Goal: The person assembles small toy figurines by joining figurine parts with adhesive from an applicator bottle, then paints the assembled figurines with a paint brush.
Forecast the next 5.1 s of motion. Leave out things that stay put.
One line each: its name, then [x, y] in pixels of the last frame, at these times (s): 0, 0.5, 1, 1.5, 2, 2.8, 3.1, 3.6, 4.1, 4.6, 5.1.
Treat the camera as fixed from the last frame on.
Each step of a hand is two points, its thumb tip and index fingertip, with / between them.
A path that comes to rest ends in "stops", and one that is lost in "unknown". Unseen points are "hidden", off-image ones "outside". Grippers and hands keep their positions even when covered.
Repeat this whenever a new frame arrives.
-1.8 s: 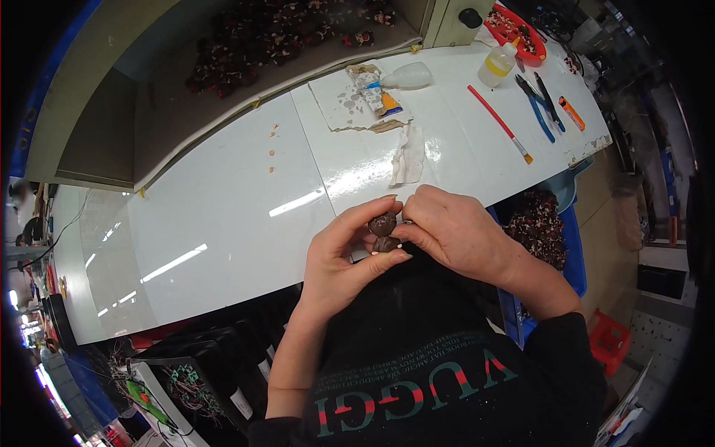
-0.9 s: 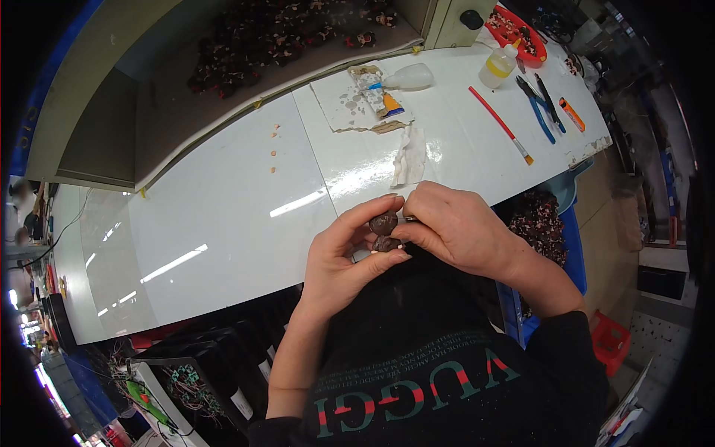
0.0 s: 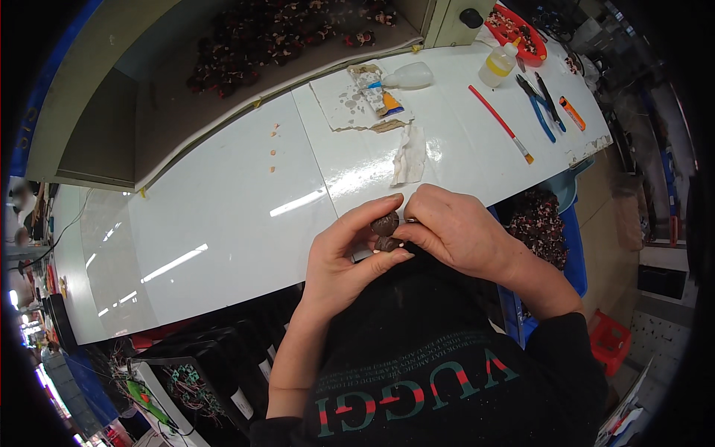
brown monkey figurine with red bow: [385, 230] [384, 231] [385, 223] [377, 224] [379, 223] [376, 226] [373, 227] [375, 227] [372, 229] [380, 222] [458, 170]
black utility knife: hidden hidden [429, 209] [427, 203] hidden hidden hidden hidden hidden hidden [486, 127]
left hand: [406, 258]/[392, 198] [405, 258]/[391, 197] [399, 250]/[386, 186] [387, 245]/[377, 186] [389, 248]/[381, 187] [391, 251]/[375, 188] [389, 253]/[373, 190] [390, 253]/[374, 191] [388, 254]/[372, 192] [393, 247]/[379, 186] [467, 169]/[469, 156]
right hand: [399, 234]/[414, 224] [398, 233]/[414, 222] [388, 235]/[396, 194] [386, 225]/[389, 202] [408, 214]/[408, 204] [390, 233]/[401, 219] [388, 236]/[401, 222] [386, 233]/[401, 220] [386, 236]/[400, 223] [397, 230]/[414, 217] [491, 111]/[494, 93]

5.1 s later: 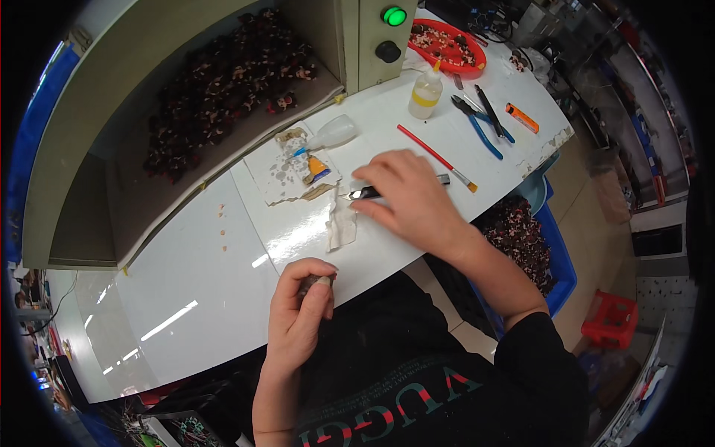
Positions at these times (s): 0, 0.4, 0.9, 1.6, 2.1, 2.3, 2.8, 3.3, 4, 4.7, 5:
brown monkey figurine with red bow: [314, 286] [336, 260] [348, 267] [350, 275] [355, 275] [352, 275] [350, 276] [345, 269] [344, 270] [327, 285] [322, 287]
red paint brush: [438, 156] [443, 148] [442, 229] [438, 230] [436, 230] [447, 206] [478, 173] [433, 165] stops
left hand: [322, 284]/[329, 267] [350, 263]/[348, 243] [362, 271]/[354, 248] [367, 282]/[360, 260] [369, 283]/[360, 251] [368, 283]/[359, 249] [366, 284]/[356, 249] [355, 280]/[345, 242] [350, 283]/[340, 253] [335, 293]/[326, 273] [328, 294]/[322, 276]
right hand: [370, 196]/[370, 175] [437, 165]/[434, 150] [392, 247]/[394, 230] [399, 253]/[399, 242] [401, 255]/[405, 242] [411, 232]/[411, 225] [449, 204]/[447, 192] [424, 208]/[417, 194] [359, 261]/[352, 252] [344, 287]/[339, 271] [338, 285]/[334, 271]

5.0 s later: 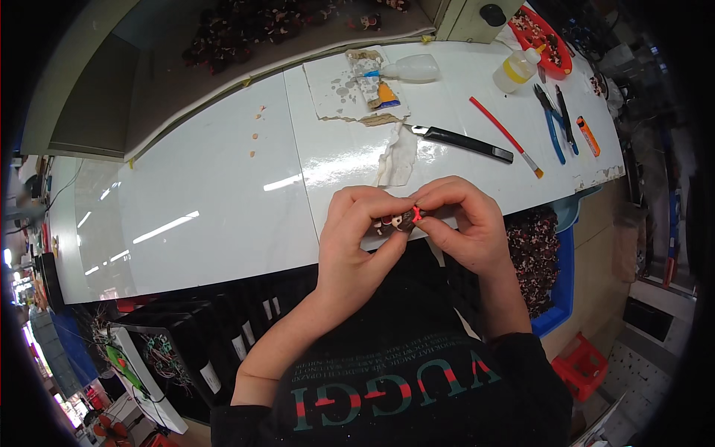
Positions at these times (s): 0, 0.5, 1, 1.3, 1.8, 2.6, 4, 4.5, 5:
brown monkey figurine with red bow: [398, 220] [393, 207] [421, 205] [417, 205] [417, 205] [416, 205] [406, 206] [396, 212] [396, 216]
left hand: [399, 232]/[405, 205] [410, 226]/[395, 180] [397, 193]/[405, 168] [394, 194]/[402, 173] [388, 192]/[405, 182] [390, 195]/[408, 183] [390, 210]/[401, 174] [374, 203]/[388, 183] [365, 195]/[393, 194]
right hand: [419, 223]/[423, 203] [414, 236]/[431, 194] [424, 230]/[443, 201] [418, 234]/[436, 200] [411, 236]/[435, 201] [413, 239]/[432, 193] [406, 235]/[425, 194] [397, 248]/[414, 207] [396, 244]/[414, 210]

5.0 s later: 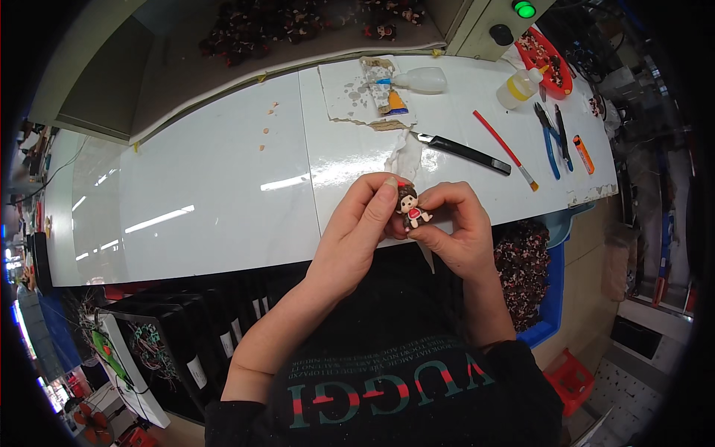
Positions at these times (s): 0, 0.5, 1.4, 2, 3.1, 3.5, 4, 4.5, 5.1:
brown monkey figurine with red bow: hidden hidden hidden hidden [329, 192] [329, 189] [325, 196] [322, 204] [344, 211]
left hand: [386, 184]/[408, 187] [373, 183]/[406, 191] [101, 432]/[31, 318] outside [342, 204]/[331, 161] [316, 203]/[316, 156] [311, 210]/[310, 167] [329, 222]/[317, 175] [353, 231]/[322, 155]
right hand: [407, 234]/[425, 203] [409, 236]/[420, 214] [427, 226]/[431, 206] [321, 140]/[328, 127] [350, 214]/[350, 185] [344, 207]/[347, 185] [327, 217]/[331, 190] [331, 229]/[328, 201] [346, 215]/[333, 187]

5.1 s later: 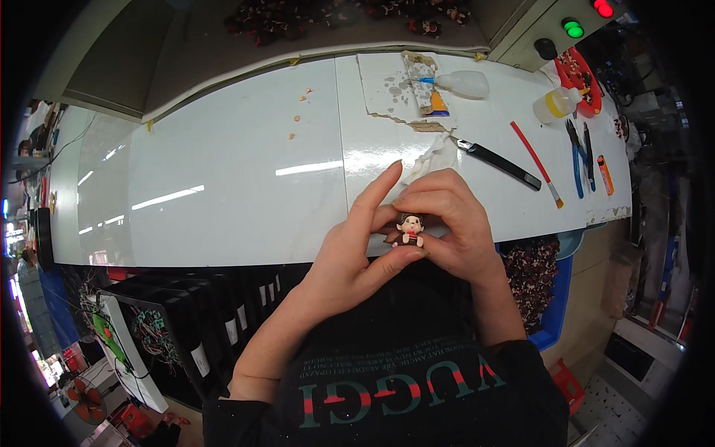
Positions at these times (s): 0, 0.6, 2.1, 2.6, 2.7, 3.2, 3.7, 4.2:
brown monkey figurine with red bow: [410, 230] [433, 219] [347, 228] [346, 229] [346, 229] [345, 231] [333, 228] [343, 234]
clear glue applicator bottle with blue tip: [465, 84] [465, 84] [499, 217] [485, 220] [485, 220] [502, 202] [458, 99] [474, 97]
white tissue: [432, 159] [432, 159] [432, 159] [432, 159] [432, 159] [432, 159] [432, 159] [391, 213]
left hand: [418, 253]/[392, 165] [438, 243]/[428, 168] [359, 261]/[352, 198] [357, 264]/[350, 198] [356, 265]/[352, 198] [352, 265]/[352, 202] [340, 257]/[342, 196] [353, 254]/[346, 189]
right hand: [406, 231]/[402, 203] [453, 229]/[462, 190] [433, 251]/[455, 204] [416, 254]/[438, 208] [415, 253]/[439, 209] [436, 228]/[450, 191] [439, 93]/[440, 74] [357, 210]/[353, 194]

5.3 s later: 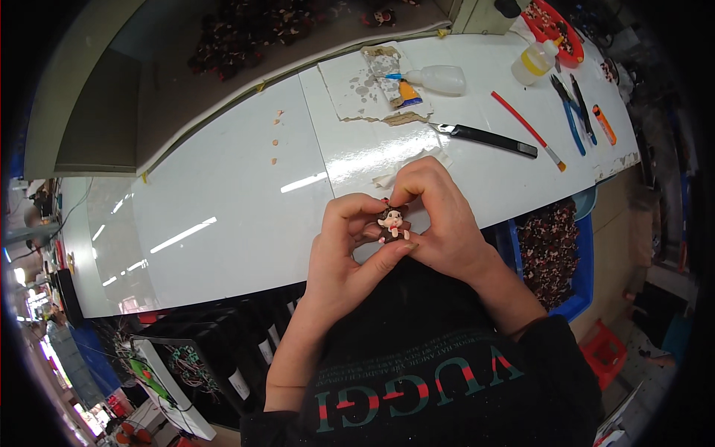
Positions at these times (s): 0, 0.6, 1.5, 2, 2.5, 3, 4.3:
brown monkey figurine with red bow: [392, 225] [411, 224] [430, 252] [444, 269] [436, 273] [407, 258] [409, 243]
left hand: [405, 245]/[378, 205] [428, 245]/[399, 205] [447, 250]/[408, 220] [450, 274]/[427, 247] [455, 284]/[428, 253] [429, 273]/[394, 235] [429, 261]/[395, 218]
right hand: [396, 221]/[398, 197] [410, 223]/[420, 198] [427, 271]/[458, 249] [443, 280]/[465, 260] [422, 276]/[450, 251] [408, 251]/[419, 234] [406, 243]/[419, 222]

